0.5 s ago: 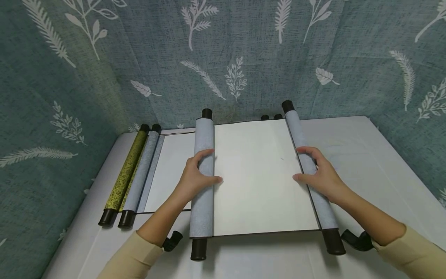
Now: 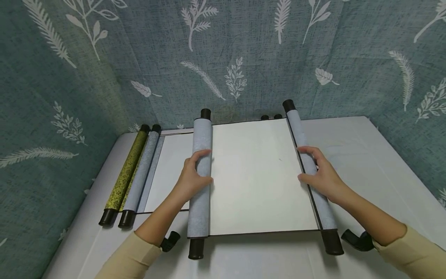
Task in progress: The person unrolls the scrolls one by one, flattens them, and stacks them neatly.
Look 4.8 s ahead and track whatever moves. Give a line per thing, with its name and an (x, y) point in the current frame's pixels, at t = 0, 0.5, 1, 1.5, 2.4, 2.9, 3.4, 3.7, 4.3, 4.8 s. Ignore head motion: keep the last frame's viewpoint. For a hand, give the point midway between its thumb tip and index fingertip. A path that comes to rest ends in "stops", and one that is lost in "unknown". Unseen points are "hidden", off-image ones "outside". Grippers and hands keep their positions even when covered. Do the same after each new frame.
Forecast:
left hand: (204, 164) (199, 162) (199, 165) (191, 164) (189, 167) (182, 163) (184, 163) (183, 162) stops
right hand: (292, 161) (295, 160) (296, 160) (301, 158) (305, 158) (313, 156) (314, 156) (316, 156) (324, 153) (325, 152)

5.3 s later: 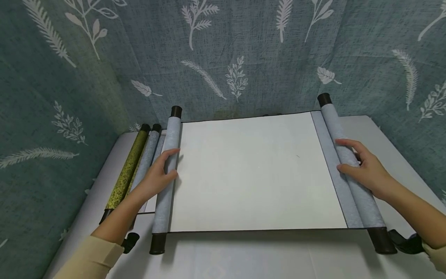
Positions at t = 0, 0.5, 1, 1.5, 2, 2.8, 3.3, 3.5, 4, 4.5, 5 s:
light blue scroll with white paper and black end caps: (255, 172) (254, 171) (254, 172) (253, 172) (254, 172) (255, 170) (245, 164) (241, 161) (237, 161) (238, 166) (234, 167)
left hand: (172, 159) (173, 161) (166, 159) (169, 161) (163, 160) (162, 161) (157, 153) (157, 151) (158, 150) (161, 155) (160, 159)
right hand: (328, 151) (330, 150) (333, 149) (334, 149) (336, 149) (337, 147) (321, 143) (315, 142) (306, 144) (303, 149) (298, 151)

